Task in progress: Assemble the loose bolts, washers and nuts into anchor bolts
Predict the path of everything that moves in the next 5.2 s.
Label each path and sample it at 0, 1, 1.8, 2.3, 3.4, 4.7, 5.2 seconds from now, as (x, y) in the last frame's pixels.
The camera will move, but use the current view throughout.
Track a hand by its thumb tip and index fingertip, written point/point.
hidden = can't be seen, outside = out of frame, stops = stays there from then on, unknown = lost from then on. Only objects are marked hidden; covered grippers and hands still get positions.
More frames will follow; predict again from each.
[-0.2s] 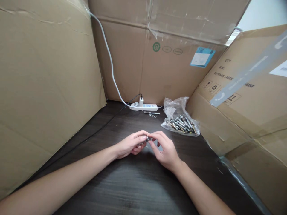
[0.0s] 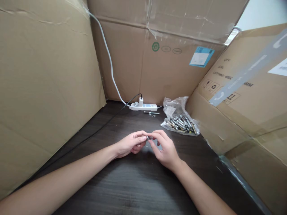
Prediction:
left hand: (148, 137)/(149, 139) (151, 144)/(148, 147) stops
right hand: (151, 142)/(147, 136) (151, 144)/(152, 147) (151, 143)/(153, 148) (153, 146)/(152, 146) (152, 146)/(149, 144) stops

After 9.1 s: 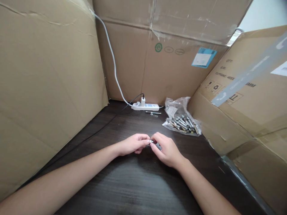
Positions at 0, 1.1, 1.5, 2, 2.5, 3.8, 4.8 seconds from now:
right hand: (152, 144)/(153, 146) (152, 143)/(151, 142) (152, 143)/(149, 139) (150, 142)/(150, 142) (151, 143)/(151, 142) stops

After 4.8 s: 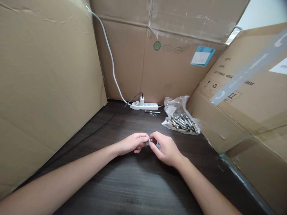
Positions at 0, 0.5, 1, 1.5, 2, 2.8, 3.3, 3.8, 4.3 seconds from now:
silver anchor bolt with nut: (149, 140) (150, 141) (150, 138) (149, 137) (150, 139) (151, 139) (151, 136) (170, 122) (188, 118)
left hand: (151, 138)/(147, 143) (152, 139)/(146, 144) (151, 137)/(147, 142) (150, 136)/(147, 141) (151, 138)/(149, 142) (151, 139)/(148, 142) (153, 143)/(152, 145) (147, 140)/(149, 141) (143, 140)/(145, 143)
right hand: (151, 143)/(151, 143) (150, 142)/(152, 145) (151, 142)/(149, 141) (152, 141)/(147, 137) (151, 139)/(151, 142) (153, 139)/(154, 143) (152, 138)/(151, 139) (168, 126)/(168, 126) (189, 120)/(190, 120)

